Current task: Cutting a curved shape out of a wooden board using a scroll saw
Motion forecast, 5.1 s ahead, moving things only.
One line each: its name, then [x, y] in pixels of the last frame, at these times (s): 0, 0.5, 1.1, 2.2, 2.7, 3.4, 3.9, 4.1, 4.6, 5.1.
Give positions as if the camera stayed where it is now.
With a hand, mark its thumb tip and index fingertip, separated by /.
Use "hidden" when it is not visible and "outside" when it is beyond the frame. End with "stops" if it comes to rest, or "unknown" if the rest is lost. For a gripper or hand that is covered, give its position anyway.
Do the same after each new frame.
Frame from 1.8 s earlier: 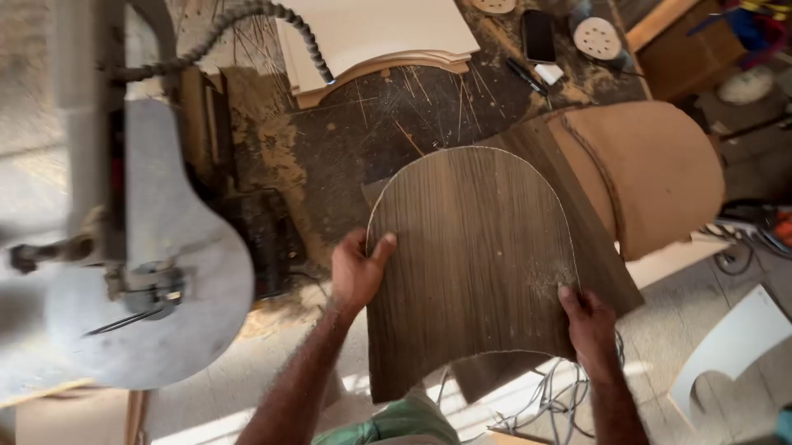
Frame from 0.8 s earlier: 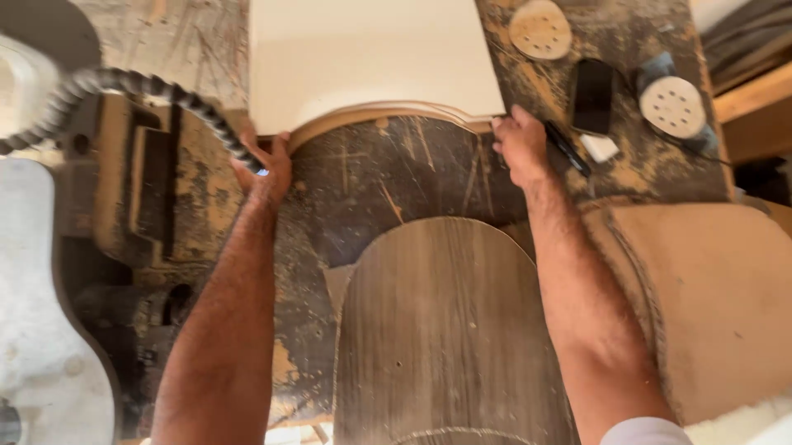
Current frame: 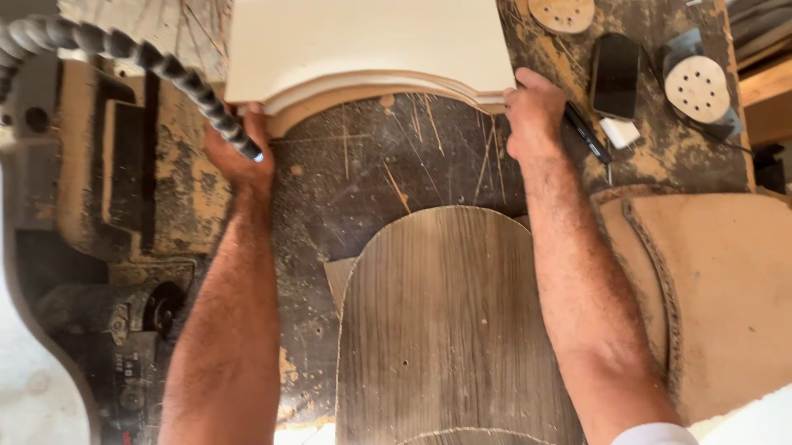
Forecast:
white arched panel with tan back: [369, 32] outside outside outside outside outside outside outside outside outside
left hand: [252, 104]/[242, 113] [195, 62]/[195, 67] outside/[289, 408] outside outside outside outside outside outside outside
right hand: [505, 94]/[521, 73] [587, 33]/[593, 14] [635, 384]/[625, 355] outside outside outside outside/[508, 438] [561, 436]/[578, 432] outside outside

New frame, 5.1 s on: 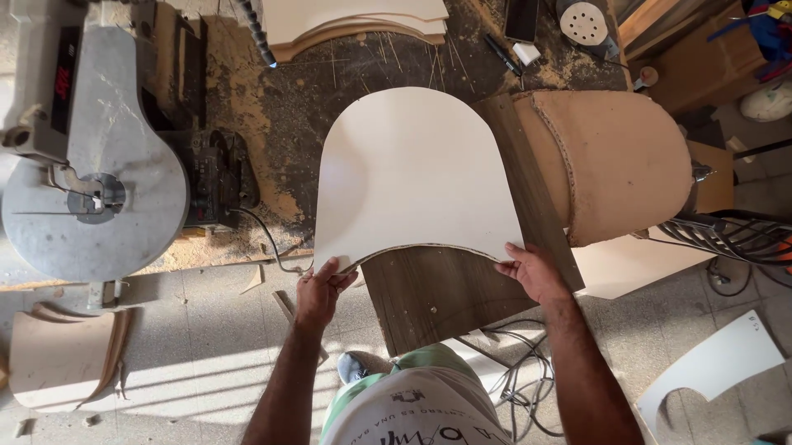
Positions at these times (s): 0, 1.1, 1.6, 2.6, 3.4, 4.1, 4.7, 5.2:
dark wood-grain arched panel: hidden hidden [385, 232] [424, 189] stops
white arched panel with tan back: [415, 171] [506, 177] [312, 179] [342, 165] [332, 184] [332, 190] stops
left hand: [335, 258]/[333, 263] [444, 317]/[425, 291] [386, 270]/[374, 256] [347, 284]/[337, 258] [342, 285]/[340, 263] stops
right hand: [504, 244]/[506, 246] [597, 229]/[594, 258] [417, 343]/[440, 279] [502, 287]/[498, 256] [501, 280]/[500, 264] stops

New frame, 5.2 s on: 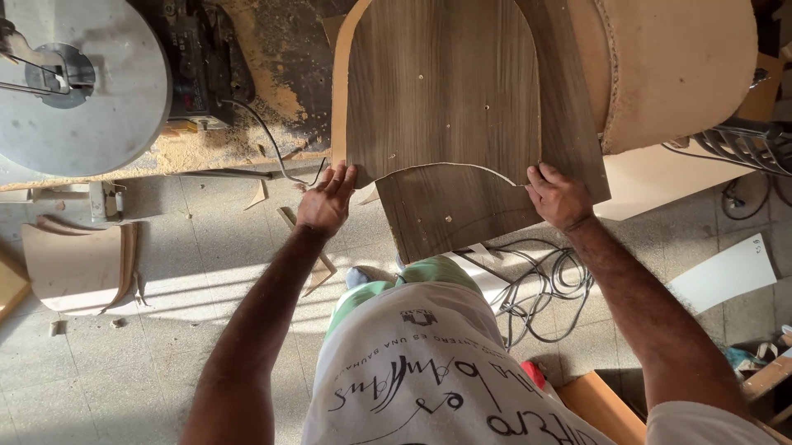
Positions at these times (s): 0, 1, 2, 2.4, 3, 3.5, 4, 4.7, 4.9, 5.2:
dark wood-grain arched panel: [443, 77] [442, 72] [439, 67] [434, 74] outside hidden hidden hidden hidden hidden
white arched panel with tan back: [340, 79] [340, 69] [338, 61] [336, 66] outside hidden hidden hidden hidden hidden
square wood-grain board with traced outline: [455, 204] [455, 204] [455, 204] [455, 204] [455, 204] [455, 204] [466, 112] [452, 147] [405, 186] [319, 242]
left hand: [352, 188]/[355, 167] [350, 187]/[351, 167] [353, 161]/[327, 151] [365, 147]/[338, 140] outside [354, 185]/[352, 182] [375, 218]/[387, 220] [318, 252]/[346, 244] [330, 295]/[341, 304] [320, 355]/[324, 330]
right hand: [529, 186]/[528, 169] [524, 184]/[524, 168] [515, 156]/[534, 153] [506, 112]/[544, 102] outside [583, 108]/[600, 101] [591, 151]/[597, 161] [553, 191]/[568, 212] [503, 247]/[513, 266] [385, 330]/[378, 332]

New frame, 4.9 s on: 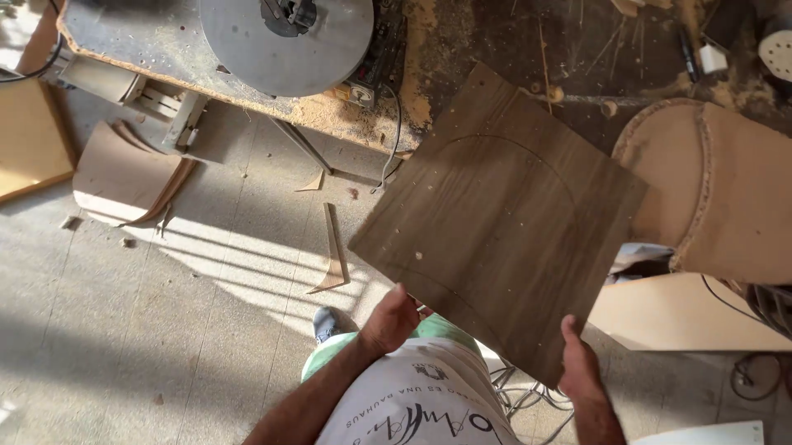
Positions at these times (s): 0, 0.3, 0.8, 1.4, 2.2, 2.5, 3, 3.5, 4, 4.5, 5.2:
square wood-grain board with traced outline: [501, 222] [405, 240] [395, 256] [257, 258] [214, 241] [214, 232] [226, 222] [243, 218] [248, 217] [235, 212] [245, 209]
left hand: [402, 289]/[406, 302] [377, 340]/[384, 318] [294, 344]/[298, 331] [94, 177]/[133, 192] [61, 167]/[66, 141] [64, 150]/[67, 129] [70, 149]/[77, 130] [96, 151]/[89, 134] [102, 154]/[96, 137] [107, 153]/[100, 138] [92, 150]/[96, 135]
right hand: [569, 313]/[563, 338] [434, 345]/[416, 347] [498, 277]/[541, 277] [381, 368]/[390, 360] [295, 357]/[362, 357] [298, 347]/[363, 346] [310, 336]/[372, 334] [328, 323]/[384, 323] [332, 318]/[390, 317] [305, 314]/[369, 313] [339, 318]/[401, 315]

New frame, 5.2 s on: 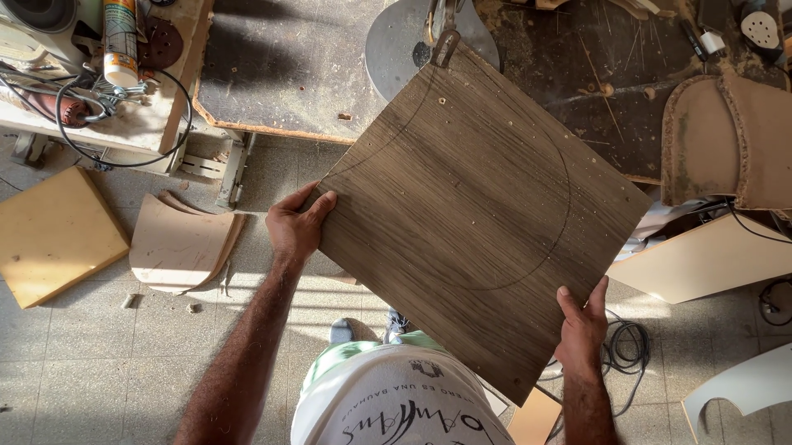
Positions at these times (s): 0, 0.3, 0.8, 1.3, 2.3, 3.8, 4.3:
square wood-grain board with traced outline: [480, 214] [481, 213] [486, 212] [487, 210] [498, 205] [505, 196] [506, 193]
left hand: [332, 194]/[318, 183] [333, 193]/[320, 183] [338, 194]/[322, 185] [338, 190]/[322, 187] [350, 203]/[343, 184] [359, 204]/[351, 185] [361, 203]/[353, 185]
right hand: [564, 289]/[604, 278] [566, 286]/[606, 275] [571, 281]/[611, 269] [568, 278]/[571, 278] [544, 332]/[591, 320] [555, 322]/[598, 308] [559, 317]/[601, 303]

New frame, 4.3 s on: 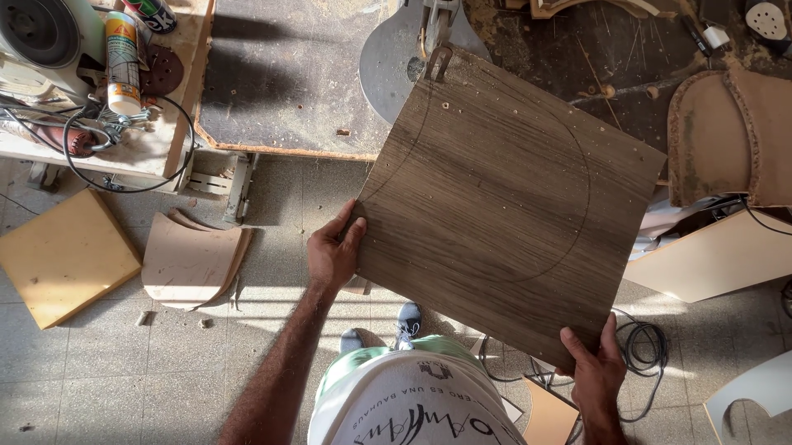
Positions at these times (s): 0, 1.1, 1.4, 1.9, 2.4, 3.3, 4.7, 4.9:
square wood-grain board with traced outline: [507, 205] [512, 199] [516, 197] [517, 193] [519, 192] [522, 184] [526, 177] [526, 174]
left hand: [361, 221]/[353, 203] [368, 219]/[357, 201] [372, 220]/[360, 202] [375, 219]/[363, 203] [378, 219]/[366, 202] [386, 219]/[374, 202] [389, 212]/[377, 197] [391, 211]/[379, 196]
right hand: [567, 329]/[610, 313] [574, 318]/[617, 302] [581, 313]/[623, 296] [585, 309]/[625, 291] [589, 306]/[627, 285] [599, 294]/[635, 270] [602, 280]/[634, 256] [605, 278]/[637, 253]

